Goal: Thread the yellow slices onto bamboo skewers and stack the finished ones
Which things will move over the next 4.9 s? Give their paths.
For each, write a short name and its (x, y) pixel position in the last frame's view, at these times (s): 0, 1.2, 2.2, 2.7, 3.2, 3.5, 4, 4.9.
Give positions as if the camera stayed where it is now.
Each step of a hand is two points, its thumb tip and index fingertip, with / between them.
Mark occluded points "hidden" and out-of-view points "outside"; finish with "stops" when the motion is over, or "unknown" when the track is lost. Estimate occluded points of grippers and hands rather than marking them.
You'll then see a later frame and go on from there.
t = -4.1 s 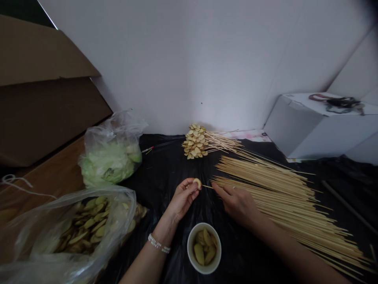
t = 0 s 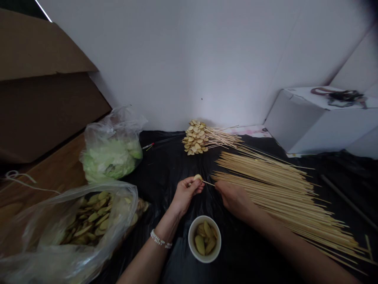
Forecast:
yellow half-moon slice: (198, 178) (203, 181) (209, 182) (208, 182) (208, 183) (209, 183) (209, 185) (208, 186)
yellow half-moon slice: hidden hidden (192, 176) (191, 175) (193, 176) (193, 175) (195, 176) (201, 180)
left hand: (202, 180)/(202, 181) (207, 184)/(206, 186) (193, 175)/(191, 174) (191, 175)/(190, 169) (194, 176)/(193, 170) (195, 178)/(194, 171) (197, 179)/(196, 172) (203, 184)/(203, 178)

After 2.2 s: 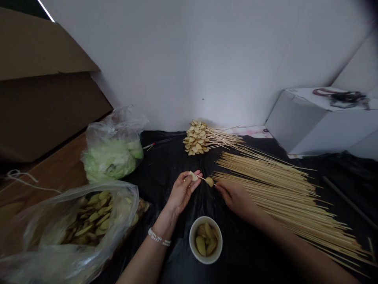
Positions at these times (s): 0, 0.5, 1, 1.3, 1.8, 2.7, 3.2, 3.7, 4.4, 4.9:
yellow half-moon slice: (193, 176) (192, 175) (194, 177) (194, 176) (196, 176) (202, 180) (202, 179) (204, 176) (206, 173) (203, 179)
small yellow slice: hidden hidden hidden hidden hidden hidden hidden hidden (196, 181) (192, 172)
left hand: (194, 176)/(192, 174) (192, 175)/(191, 169) (195, 177)/(194, 170) (196, 179)/(195, 171) (199, 179)/(197, 172) (204, 184)/(204, 178) (203, 182)/(199, 171) (209, 236)/(217, 239) (195, 185)/(198, 181) (192, 176)/(190, 168)

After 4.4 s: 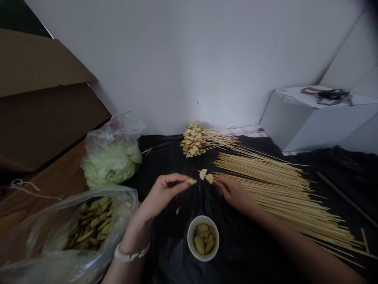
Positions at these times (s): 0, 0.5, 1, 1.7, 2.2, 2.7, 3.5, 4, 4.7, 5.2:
bamboo skewer: (214, 181) (212, 186) (210, 187) (211, 188) (210, 189) (210, 189) (210, 189) (210, 189) (210, 187) (212, 184)
yellow half-moon slice: (210, 178) (207, 183) (206, 185) (206, 186) (205, 187) (205, 187) (205, 187) (204, 188) (206, 185) (207, 182)
yellow half-moon slice: (203, 174) (200, 180) (198, 182) (198, 182) (198, 184) (198, 184) (197, 184) (198, 185) (200, 182) (201, 179)
small yellow slice: (191, 181) (189, 174) (192, 175) (193, 177) (194, 177) (193, 178) (194, 180) (195, 181) (198, 182) hidden
left hand: (191, 186)/(194, 182) (189, 177)/(187, 170) (191, 179)/(190, 172) (194, 181)/(193, 174) (196, 182)/(195, 176) (194, 183)/(194, 177) (194, 184)/(194, 178) (196, 184)/(194, 179) (195, 183)/(194, 175) (202, 245)/(211, 247)
right hand: (217, 184)/(218, 192) (214, 187)/(214, 193) (213, 188)/(212, 195) (213, 189)/(213, 196) (213, 190)/(212, 197) (213, 190)/(211, 196) (212, 190)/(210, 196) (213, 192)/(211, 196) (214, 189)/(212, 194) (216, 186)/(214, 193)

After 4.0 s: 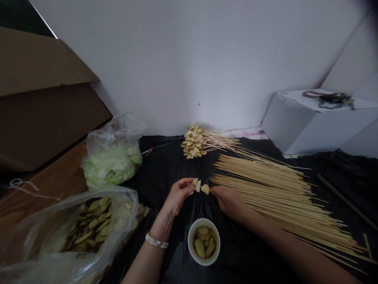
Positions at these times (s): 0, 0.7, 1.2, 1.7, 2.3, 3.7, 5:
bamboo skewer: (211, 191) (211, 189) (213, 186) (214, 185) (214, 185) (217, 181) (211, 189)
yellow half-moon slice: (205, 189) (207, 186) (208, 184) (209, 183) (210, 183) (212, 179) (206, 188)
yellow half-moon slice: (198, 186) (201, 184) (202, 181) (203, 180) (203, 181) (206, 176) (199, 185)
left hand: (196, 186)/(195, 180) (196, 185)/(195, 177) (203, 248)/(212, 251) (199, 255)/(205, 258) (204, 252)/(206, 254) (185, 179)/(182, 177) (190, 180)/(190, 177)
right hand: (214, 194)/(212, 198) (215, 191)/(213, 196) (217, 189)/(215, 195) (217, 188)/(214, 192) (217, 188)/(216, 194) (220, 185)/(214, 186) (214, 191)/(211, 196)

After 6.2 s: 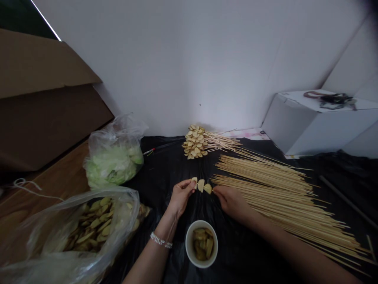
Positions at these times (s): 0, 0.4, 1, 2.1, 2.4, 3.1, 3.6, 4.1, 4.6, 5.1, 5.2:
bamboo skewer: (213, 190) (211, 189) (212, 179) (210, 133) (209, 134) hidden hidden hidden hidden hidden hidden
yellow half-moon slice: (208, 189) (206, 187) (199, 173) (198, 129) (197, 132) hidden hidden hidden hidden hidden hidden
yellow half-moon slice: (201, 185) (199, 184) (193, 170) (194, 127) (192, 129) hidden hidden hidden hidden hidden hidden
pale yellow slice: (194, 182) (192, 180) (187, 169) (189, 125) (188, 129) hidden hidden hidden hidden hidden hidden
bamboo skewer: hidden hidden hidden hidden hidden hidden hidden hidden hidden (239, 169) (237, 158)
left hand: (197, 183)/(196, 181) (197, 182)/(197, 177) (186, 175)/(185, 170) (196, 183)/(197, 180) stops
right hand: (216, 193)/(215, 199) (214, 192)/(212, 198) (221, 183)/(219, 187) (216, 134)/(213, 136) (214, 135)/(211, 137) (235, 171)/(233, 174) (242, 175)/(240, 179) (241, 179)/(239, 182) (239, 178)/(237, 179) (222, 174)/(219, 175) (216, 171)/(215, 172)

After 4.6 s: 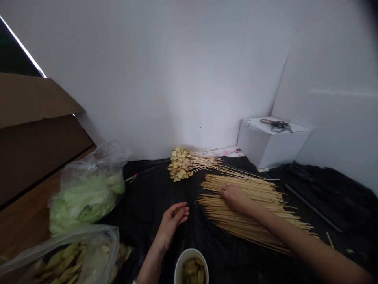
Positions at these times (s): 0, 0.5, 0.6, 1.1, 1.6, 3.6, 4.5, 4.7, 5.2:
bamboo skewer: hidden (223, 188) (220, 177) (196, 157) (223, 151) (246, 235) (227, 217) (226, 214) (218, 203)
round yellow slice: hidden hidden hidden hidden hidden hidden hidden (181, 224) (191, 209)
left hand: (186, 208)/(186, 204) (185, 209)/(186, 205) (185, 209)/(186, 205) (184, 209)/(186, 205) (185, 208)/(186, 205) (185, 226)/(189, 222) (192, 268)/(196, 267) (181, 220)/(182, 219) (188, 207)/(187, 206)
right hand: (225, 197)/(223, 198) (208, 195)/(206, 196) (203, 192)/(202, 194) (195, 168)/(191, 166) (218, 159)/(212, 158) (229, 255)/(214, 236) (213, 225)/(204, 213) (209, 219)/(204, 207) (212, 208)/(206, 206)

